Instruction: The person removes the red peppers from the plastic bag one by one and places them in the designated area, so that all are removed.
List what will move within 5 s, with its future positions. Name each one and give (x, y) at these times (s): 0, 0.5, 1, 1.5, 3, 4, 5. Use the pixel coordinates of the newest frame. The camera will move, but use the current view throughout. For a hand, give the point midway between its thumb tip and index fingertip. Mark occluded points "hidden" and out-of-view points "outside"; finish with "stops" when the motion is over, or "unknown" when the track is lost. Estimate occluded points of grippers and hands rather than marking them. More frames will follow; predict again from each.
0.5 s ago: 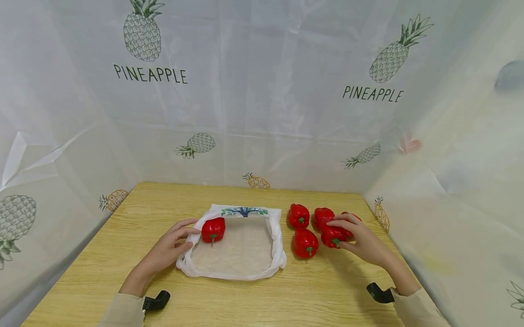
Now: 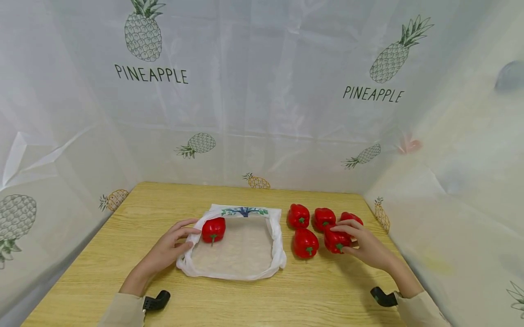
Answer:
right hand: (340, 243) (339, 247) (339, 249) (339, 249) (341, 250) (290, 228) (228, 232)

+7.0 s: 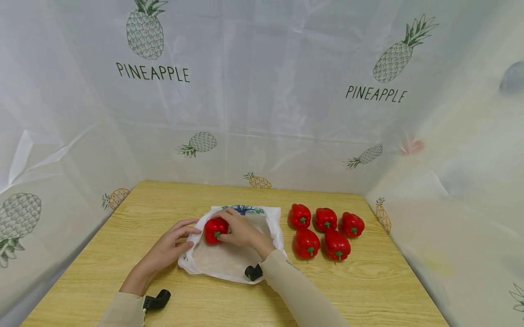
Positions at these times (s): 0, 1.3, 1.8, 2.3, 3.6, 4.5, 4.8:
red bell pepper: (216, 231) (231, 233) (241, 232) (253, 231) (286, 226) (313, 225) (324, 225)
right hand: (214, 230) (228, 234) (239, 234) (252, 231) (288, 229) (318, 228) (328, 230)

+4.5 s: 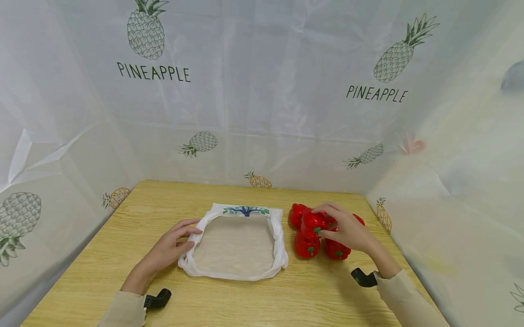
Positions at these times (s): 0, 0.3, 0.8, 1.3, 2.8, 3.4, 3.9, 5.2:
red bell pepper: (314, 225) (325, 225) (339, 229) (354, 231) (366, 246) (366, 249) stops
right hand: (318, 228) (328, 229) (346, 230) (360, 233) (372, 249) (371, 252) stops

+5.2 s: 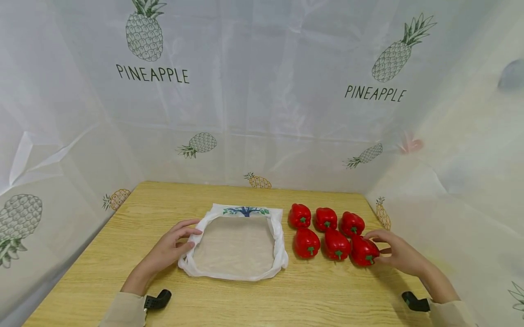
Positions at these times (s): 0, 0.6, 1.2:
left hand: (196, 242) (195, 239) (179, 222)
right hand: (373, 253) (373, 246) (372, 236)

